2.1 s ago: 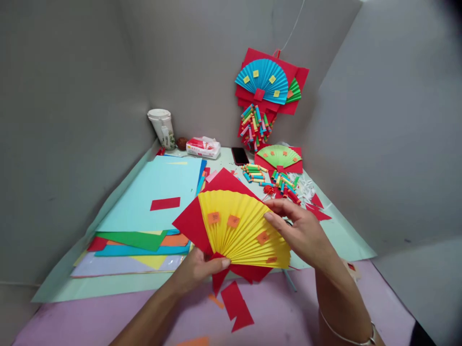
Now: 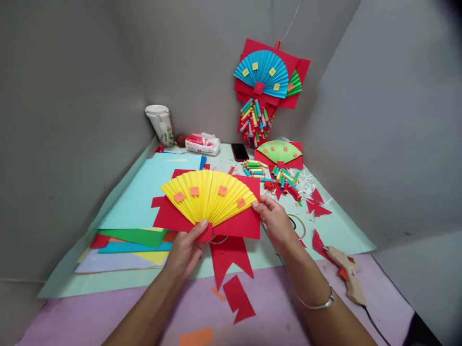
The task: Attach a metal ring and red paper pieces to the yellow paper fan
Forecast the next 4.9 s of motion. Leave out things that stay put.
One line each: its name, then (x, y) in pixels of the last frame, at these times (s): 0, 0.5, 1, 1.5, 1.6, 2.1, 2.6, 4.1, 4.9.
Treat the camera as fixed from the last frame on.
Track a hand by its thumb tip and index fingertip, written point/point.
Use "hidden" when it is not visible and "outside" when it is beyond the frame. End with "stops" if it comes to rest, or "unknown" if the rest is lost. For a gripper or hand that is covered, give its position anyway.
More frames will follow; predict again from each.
yellow paper fan on red backing: (209, 203) (213, 203) (214, 204) (219, 204) (221, 203) (230, 200) (226, 223) (225, 221) (229, 207)
left hand: (208, 220)/(207, 208) (193, 213)/(199, 202) (200, 215)/(201, 204) (195, 216)/(202, 212) (195, 217)/(202, 213) (165, 209)/(185, 202) (182, 217)/(196, 204) (188, 215)/(197, 203) (201, 229)/(206, 209)
right hand: (253, 203)/(252, 201) (255, 202)/(255, 200) (256, 203)/(253, 197) (259, 202)/(258, 196) (261, 201)/(259, 194) (269, 199)/(266, 192) (266, 205)/(262, 196) (266, 202)/(261, 198) (267, 196)/(263, 191)

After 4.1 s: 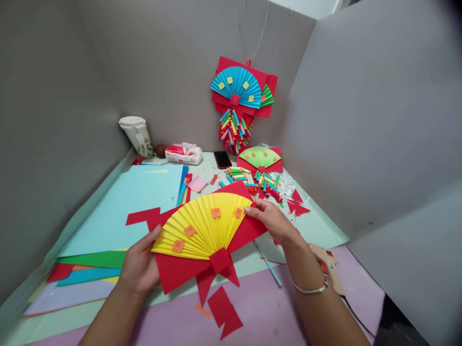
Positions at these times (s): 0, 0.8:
yellow paper fan on red backing: (207, 232) (210, 217)
left hand: (167, 230)/(178, 216) (181, 243)/(187, 221)

